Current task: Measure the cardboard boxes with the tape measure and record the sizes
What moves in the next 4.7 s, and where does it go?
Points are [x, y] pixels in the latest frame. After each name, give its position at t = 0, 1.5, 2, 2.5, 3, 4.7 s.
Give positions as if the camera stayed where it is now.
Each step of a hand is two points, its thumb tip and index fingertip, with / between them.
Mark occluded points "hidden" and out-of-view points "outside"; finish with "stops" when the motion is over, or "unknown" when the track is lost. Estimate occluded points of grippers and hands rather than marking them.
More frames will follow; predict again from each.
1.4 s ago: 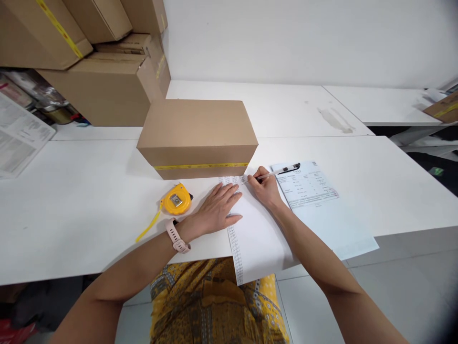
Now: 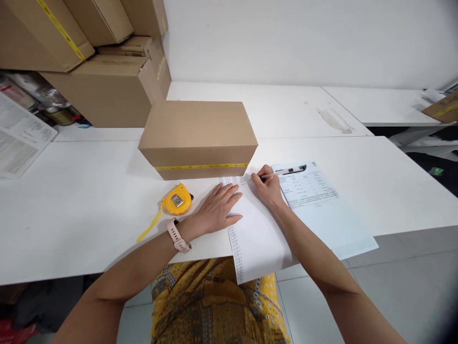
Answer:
yellow tape measure: [177, 201] [181, 205] [179, 201] [212, 243] [106, 122] [204, 172]
black and clear pen: [284, 172] [247, 187] stops
left hand: [240, 216]/[240, 196] [187, 215]/[178, 196] [188, 215]/[179, 196] [214, 256]/[211, 224] [98, 111]/[103, 111] [204, 157]/[216, 165]
right hand: [252, 173]/[260, 180] [268, 177]/[259, 172] [271, 174]/[262, 168] [250, 218]/[242, 218] [257, 117]/[262, 114] [194, 90]/[204, 95]

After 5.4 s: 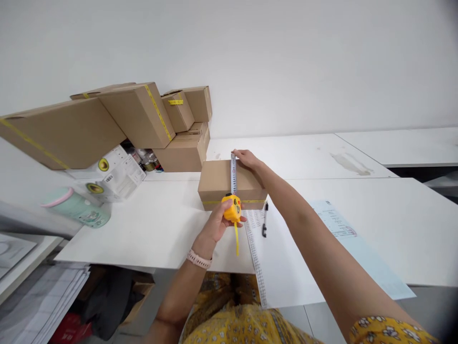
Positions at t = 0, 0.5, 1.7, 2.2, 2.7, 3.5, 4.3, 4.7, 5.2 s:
yellow tape measure: [232, 208] [194, 200] [241, 225] [240, 224] [239, 226] [240, 267] [225, 187] [226, 172] [225, 172]
black and clear pen: [265, 219] [265, 219] [265, 219] [265, 219] [265, 219] [265, 219] [267, 218] [270, 219] [304, 229]
left hand: [233, 201]/[237, 202] [197, 197]/[196, 192] [248, 221]/[244, 214] [248, 222]/[241, 212] [246, 227]/[239, 213] [250, 281]/[242, 248] [235, 199]/[226, 177] [231, 179]/[230, 165] [272, 272]/[266, 238]
right hand: [235, 150]/[237, 156] [267, 176]/[262, 168] [248, 155]/[233, 148] [245, 154]/[232, 150] [240, 155]/[237, 146] [263, 179]/[252, 175] [261, 215]/[267, 211] [271, 216]/[266, 213] [295, 213]/[289, 220]

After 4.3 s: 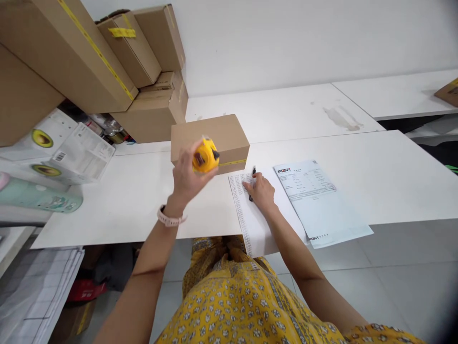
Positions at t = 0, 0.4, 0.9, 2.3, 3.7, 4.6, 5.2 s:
yellow tape measure: [205, 156] [207, 138] stops
black and clear pen: [253, 183] [256, 185] [288, 191] [270, 183] stops
left hand: [216, 168]/[203, 143] [211, 146]/[208, 128] [256, 231]/[252, 203] [253, 216]/[250, 199] unknown
right hand: [247, 181]/[253, 177] [257, 182]/[252, 179] [281, 177]/[275, 184] [248, 184]/[255, 189] stops

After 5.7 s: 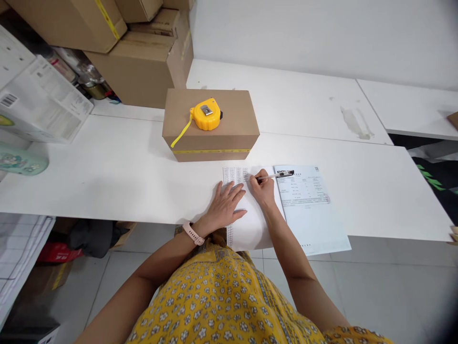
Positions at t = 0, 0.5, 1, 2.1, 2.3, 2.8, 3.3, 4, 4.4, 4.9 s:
yellow tape measure: [208, 115] [208, 115] [208, 115] [208, 126] [167, 100] [145, 110] [147, 110] [213, 164] [220, 159] [220, 162]
black and clear pen: [273, 176] [273, 177] [255, 183] [239, 183] stops
left hand: [245, 210]/[246, 193] [245, 210]/[246, 193] [221, 161]/[218, 147] [207, 113]/[207, 104] [163, 88]/[167, 89] [141, 95]/[148, 102] [141, 95]/[150, 102] [209, 151]/[221, 156] [218, 141]/[224, 148] [221, 150]/[226, 155]
right hand: [251, 176]/[255, 181] [251, 176]/[256, 181] [267, 178]/[260, 166] [254, 105]/[241, 133] [271, 87]/[270, 110] [249, 107]/[252, 119] [246, 108]/[250, 121] [231, 74]/[224, 83] [218, 91]/[215, 95] [220, 83]/[217, 83]

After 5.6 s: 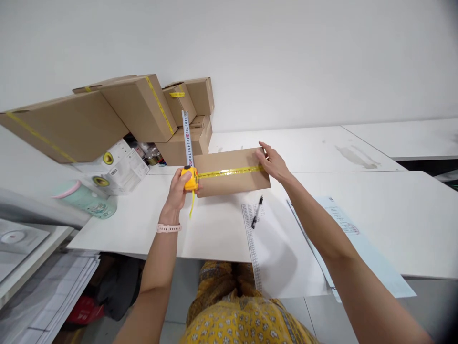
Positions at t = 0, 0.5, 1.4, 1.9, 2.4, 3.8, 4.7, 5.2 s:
small cardboard box with yellow tape: [231, 172] [230, 171] [230, 171] [220, 182] stops
yellow tape measure: [190, 179] [232, 218] [236, 225] [235, 243] [248, 267] [210, 170] stops
black and clear pen: [257, 212] [257, 212] [257, 212] [257, 212] [257, 212] [293, 209] [288, 206] [287, 206]
left hand: [193, 173]/[191, 172] [236, 215]/[234, 206] [239, 225]/[236, 213] [239, 245]/[237, 227] [254, 288]/[249, 248] [259, 229]/[260, 218] [262, 235]/[262, 218] [262, 235]/[262, 218]
right hand: [256, 152]/[257, 147] [254, 151]/[243, 147] [246, 153]/[237, 147] [237, 184]/[238, 174] [277, 198]/[268, 206] [281, 199]/[275, 206] [265, 205]/[272, 211] [264, 205]/[271, 212]

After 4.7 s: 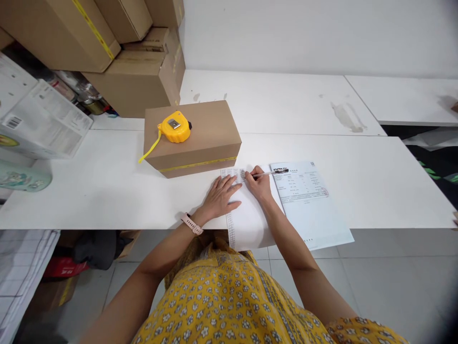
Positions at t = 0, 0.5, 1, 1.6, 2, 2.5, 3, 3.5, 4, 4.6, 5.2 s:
black and clear pen: [269, 173] [267, 173] [268, 173] [268, 173] [270, 173] [269, 173] [269, 172] [269, 172] [271, 172] [281, 175] [257, 182]
right hand: [245, 172]/[252, 179] [244, 173]/[251, 180] [246, 173]/[252, 180] [246, 173]/[252, 179] [247, 173]/[254, 179] [247, 173]/[255, 178] [247, 173]/[254, 179] [248, 173]/[255, 178] [249, 173]/[256, 178] [258, 167]/[261, 173] [275, 185]/[270, 172]

